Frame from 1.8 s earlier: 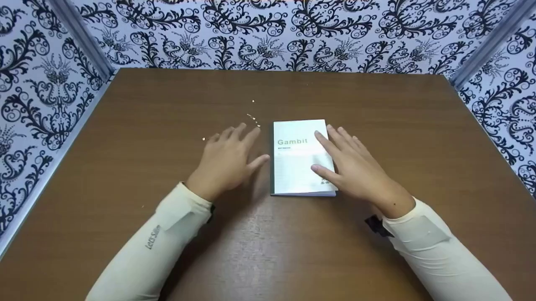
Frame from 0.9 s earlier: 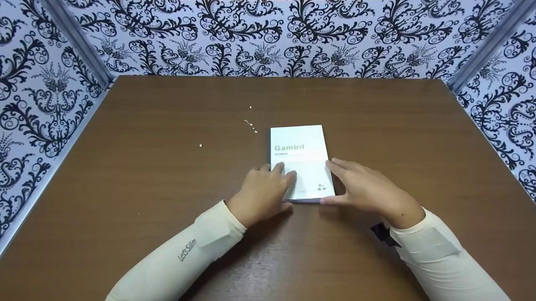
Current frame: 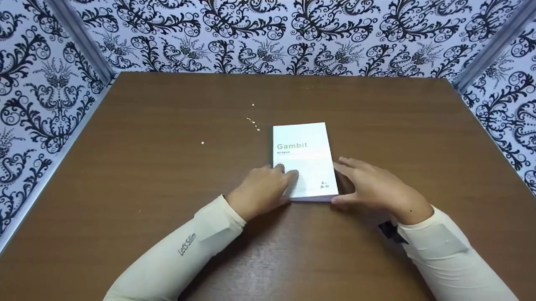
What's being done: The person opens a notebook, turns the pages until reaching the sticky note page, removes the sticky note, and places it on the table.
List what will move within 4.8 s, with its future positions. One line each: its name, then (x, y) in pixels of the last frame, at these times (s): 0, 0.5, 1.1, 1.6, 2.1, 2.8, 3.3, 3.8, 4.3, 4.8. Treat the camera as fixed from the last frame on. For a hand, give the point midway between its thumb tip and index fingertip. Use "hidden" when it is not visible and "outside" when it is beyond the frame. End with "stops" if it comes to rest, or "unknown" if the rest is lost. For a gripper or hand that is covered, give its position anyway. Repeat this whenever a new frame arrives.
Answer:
white Gambit notebook: (303, 161) (303, 160) (302, 158) (301, 159) (301, 162) (298, 162) (287, 158) (273, 159) stops
left hand: (292, 189) (295, 184) (296, 183) (304, 170) (303, 155) (278, 153) (247, 154) (250, 170) (265, 181) (272, 179)
right hand: (333, 184) (328, 185) (322, 196) stops

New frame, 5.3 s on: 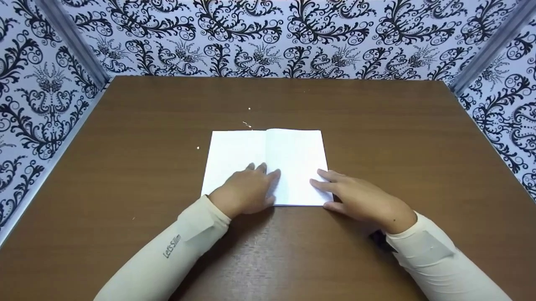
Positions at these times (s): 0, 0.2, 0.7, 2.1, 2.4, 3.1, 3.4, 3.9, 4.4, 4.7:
left hand: (278, 185) (285, 187) (290, 190) (285, 189) (281, 193) (280, 173) (268, 168) (237, 164) (219, 174) (214, 178)

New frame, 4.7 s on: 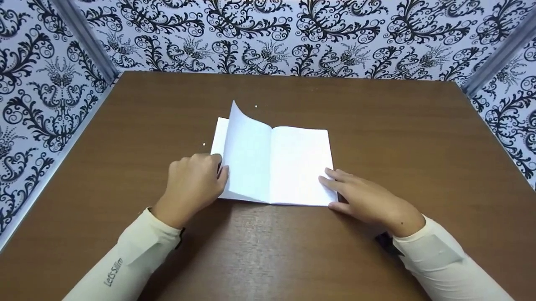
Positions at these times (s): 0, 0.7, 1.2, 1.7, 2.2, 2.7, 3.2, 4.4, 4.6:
left hand: (220, 175) (214, 182) (216, 186) (213, 190) (242, 177) (293, 190) (298, 194) (292, 193) (291, 192)

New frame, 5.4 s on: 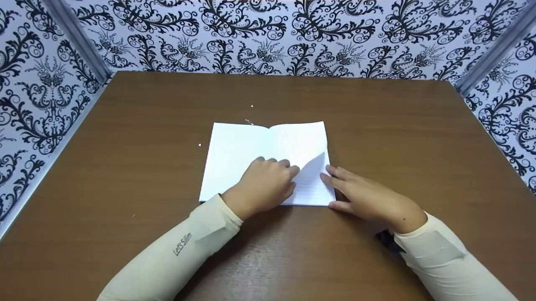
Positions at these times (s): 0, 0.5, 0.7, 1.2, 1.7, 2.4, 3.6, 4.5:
left hand: (293, 181) (295, 170) (292, 166) (283, 145) (269, 141) (238, 157) (222, 173) (217, 185)

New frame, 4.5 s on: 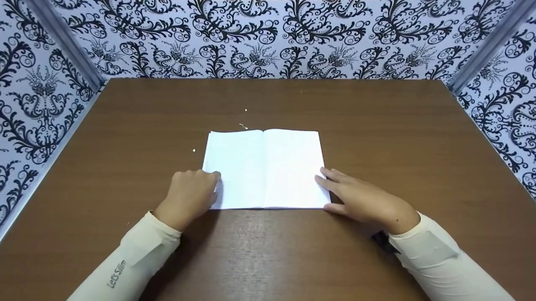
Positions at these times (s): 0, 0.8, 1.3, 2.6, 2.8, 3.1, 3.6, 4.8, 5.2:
left hand: (211, 190) (241, 182) (276, 180) (282, 196) (282, 195) (281, 196) stops

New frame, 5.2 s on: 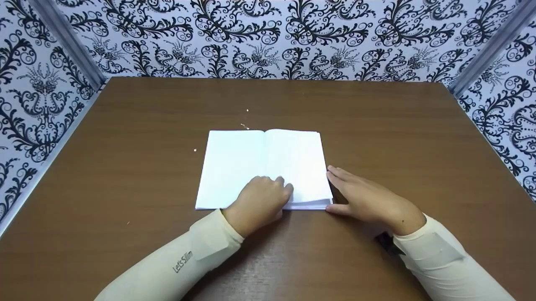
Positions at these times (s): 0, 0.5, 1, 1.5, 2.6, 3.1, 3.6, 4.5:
left hand: (281, 200) (285, 195) (284, 192) (284, 190) (292, 178) (288, 171) (289, 155) (259, 153)

